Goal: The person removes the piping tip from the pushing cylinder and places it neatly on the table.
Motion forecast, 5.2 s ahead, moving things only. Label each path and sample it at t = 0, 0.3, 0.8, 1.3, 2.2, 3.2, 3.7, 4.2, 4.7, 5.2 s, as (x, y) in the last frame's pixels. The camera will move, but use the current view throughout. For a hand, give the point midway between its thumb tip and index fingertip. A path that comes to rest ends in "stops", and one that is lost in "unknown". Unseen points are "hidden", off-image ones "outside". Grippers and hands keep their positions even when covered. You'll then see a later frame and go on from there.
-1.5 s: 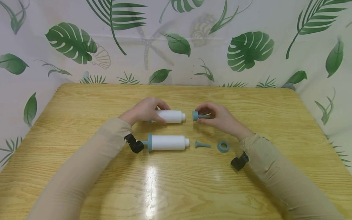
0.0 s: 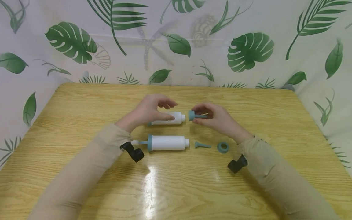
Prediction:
teal piping tip: (200, 116) (197, 117) (195, 119) (195, 116) (192, 117) (190, 118) (190, 118) (188, 117) stops
left hand: (181, 112) (188, 115) (191, 119) (190, 117) (192, 118) (191, 117) stops

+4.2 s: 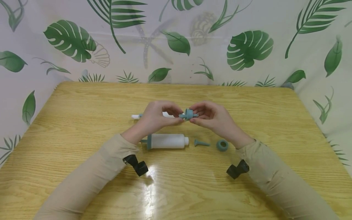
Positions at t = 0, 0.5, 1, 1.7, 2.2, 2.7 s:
teal piping tip: (188, 116) (185, 115) (186, 114) (193, 114) (198, 113) (199, 117)
teal screw ring collar: (189, 114) (193, 113) (197, 114) (208, 115) (214, 115) (215, 118)
left hand: (188, 117) (187, 116) (187, 115) (193, 114) (198, 114) (199, 116)
right hand: (195, 115) (198, 114) (202, 114) (211, 115) (217, 115) (218, 117)

